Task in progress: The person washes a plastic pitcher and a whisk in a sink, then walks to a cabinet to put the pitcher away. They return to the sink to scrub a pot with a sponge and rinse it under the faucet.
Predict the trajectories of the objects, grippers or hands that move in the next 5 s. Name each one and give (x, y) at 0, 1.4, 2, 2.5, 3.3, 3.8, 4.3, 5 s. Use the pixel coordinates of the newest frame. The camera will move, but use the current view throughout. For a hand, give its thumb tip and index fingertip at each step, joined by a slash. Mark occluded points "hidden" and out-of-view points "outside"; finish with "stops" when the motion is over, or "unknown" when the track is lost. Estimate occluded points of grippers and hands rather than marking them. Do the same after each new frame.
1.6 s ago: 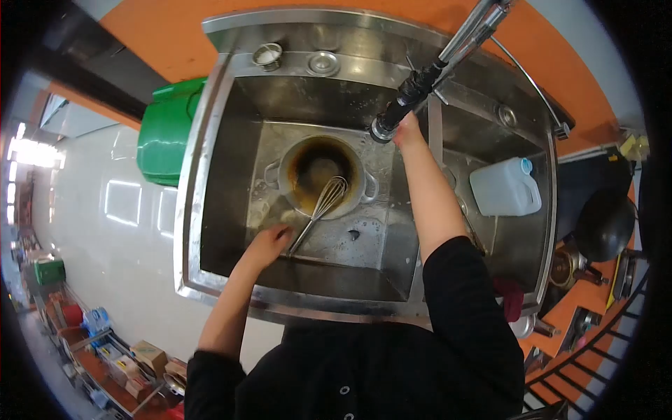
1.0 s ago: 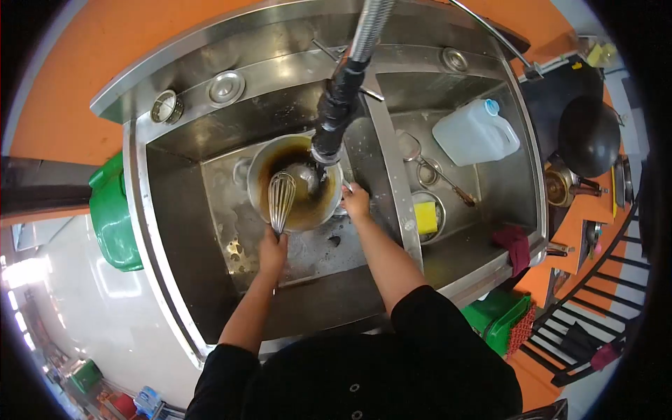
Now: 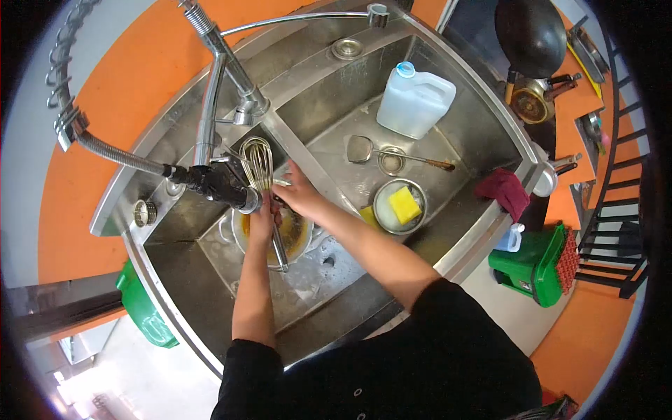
metal wire whisk: (268, 199) (265, 216) (271, 209) (302, 251) (270, 282) (264, 289) (258, 288) (291, 284)
yellow sponge: (404, 205) (404, 205) (394, 199) (353, 193) (276, 278) (272, 283) (271, 258) (297, 238)
left hand: (264, 191)/(274, 206) (270, 217)/(265, 216) (269, 194)/(275, 200) (310, 253)/(299, 249) (276, 291)/(259, 288) (266, 296)/(254, 279) (265, 293)/(254, 285) (285, 289)/(299, 294)
right hand: (275, 185)/(286, 164) (387, 176)/(390, 172) (401, 203)/(399, 195) (357, 202)/(359, 175) (289, 274)/(274, 267) (290, 281)/(274, 279) (279, 256)/(274, 247) (299, 217)/(285, 222)

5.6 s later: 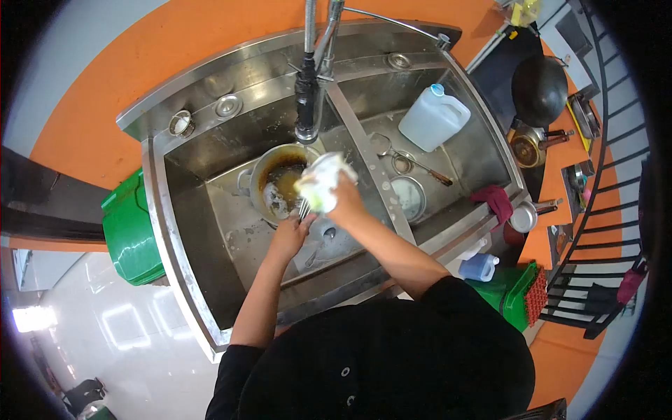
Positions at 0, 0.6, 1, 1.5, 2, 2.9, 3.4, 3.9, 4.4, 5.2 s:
metal wire whisk: (303, 212) (310, 208) (312, 215) (320, 187) (315, 142) (308, 159) (318, 137) (315, 143) (310, 151) (323, 133)
yellow sponge: (318, 186) (333, 176) (352, 158) (381, 149) (407, 186) stops
left hand: (314, 217)/(305, 217) (318, 218)/(299, 203) (318, 224)/(303, 214) (332, 190)/(322, 197) (318, 132)/(317, 147) (317, 142)/(318, 144) (312, 111)/(321, 120) (310, 129)/(310, 130) (296, 131)/(304, 140) (311, 108)/(302, 104)
right hand: (317, 195)/(316, 186) (324, 176)/(326, 165) (348, 144)/(343, 150) (379, 142)/(377, 136) (399, 154)/(399, 144) (296, 100)/(293, 100) (316, 94)/(308, 97) (306, 107)/(307, 108) (306, 102)/(307, 108) (313, 95)/(305, 99)

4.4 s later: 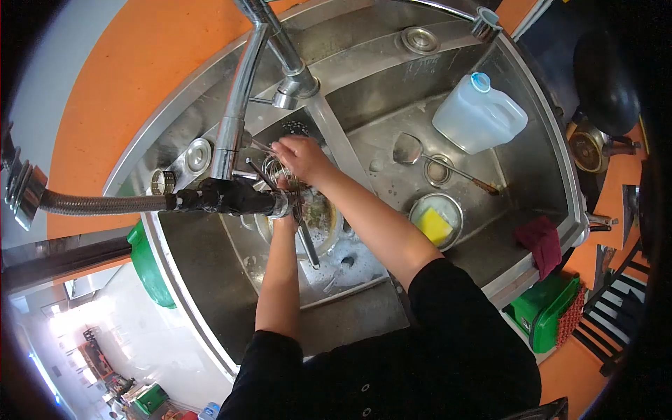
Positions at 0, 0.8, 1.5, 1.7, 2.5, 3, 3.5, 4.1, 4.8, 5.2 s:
metal wire whisk: (295, 208) (302, 193) (304, 189) (302, 190) (309, 199) (303, 183) (288, 195) (289, 183) (290, 167) (289, 202)
left hand: (278, 177)/(295, 181) (280, 159)/(273, 147) (280, 157)/(274, 147) (270, 158)/(270, 147) (266, 165)/(276, 150) (265, 162)/(261, 140) (296, 199)/(309, 209) (299, 192)/(315, 205) (297, 218)/(320, 218) (293, 264)/(300, 256)
right hand: (273, 151)/(281, 153) (276, 145)/(269, 150) (277, 143)/(271, 147) (271, 155)/(265, 148) (269, 168)/(266, 159) (274, 140)/(280, 149) (273, 141)/(256, 161) (266, 166)/(262, 168) (266, 157)/(272, 158) (273, 187)/(270, 187)

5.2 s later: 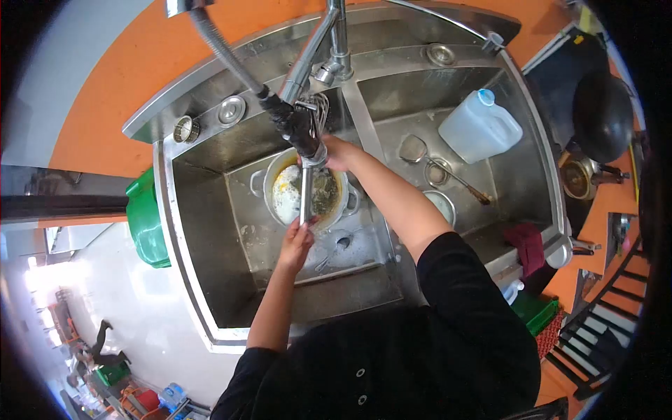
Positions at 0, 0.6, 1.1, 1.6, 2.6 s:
metal wire whisk: (311, 163) (263, 237) (297, 286) (622, 286) (597, 216)
left hand: (302, 222)/(309, 218) (237, 266)/(247, 272) (243, 332)/(241, 313) (461, 328)/(479, 307) (507, 244)/(505, 227)
right hand: (302, 146)/(297, 146) (440, 218)/(434, 213) (332, 326)/(311, 322) unknown

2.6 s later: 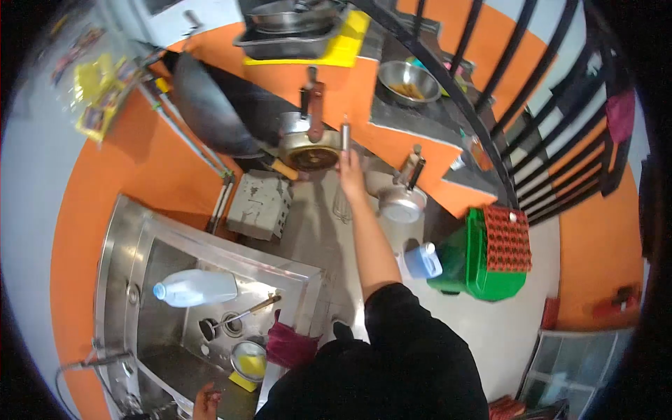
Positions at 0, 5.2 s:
metal wire whisk: (344, 170) outside
right hand: (344, 152)/(341, 154) (252, 13)/(237, 3)

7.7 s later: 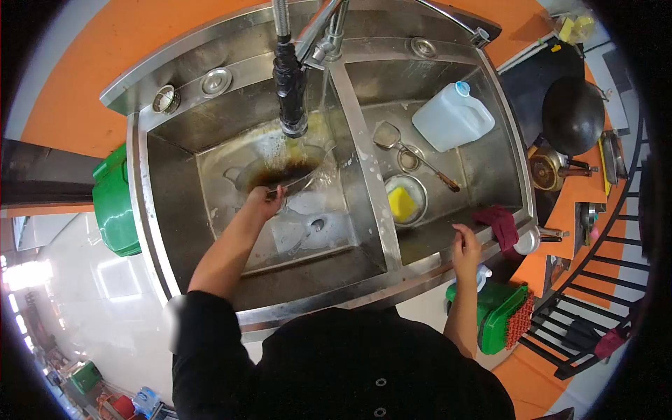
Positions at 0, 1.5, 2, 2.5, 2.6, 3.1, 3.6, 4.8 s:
stained two-handled metal pot: (277, 172) (263, 155) (260, 157) (289, 125) (289, 121) (308, 119) (308, 135) (317, 136)
left hand: (270, 187)/(279, 188) (257, 201)/(253, 193) (252, 203)/(254, 197) (274, 175)/(251, 156) (310, 176)/(296, 157) (320, 185)/(320, 159) (316, 201)/(313, 180) (300, 157)/(284, 131)
right hand: (461, 236)/(457, 227) (315, 153)/(314, 137) (315, 132)/(321, 116) (351, 125)/(352, 122) (347, 129)/(350, 123) (364, 135)/(370, 124) (366, 138)/(371, 122) (383, 134)/(384, 118)

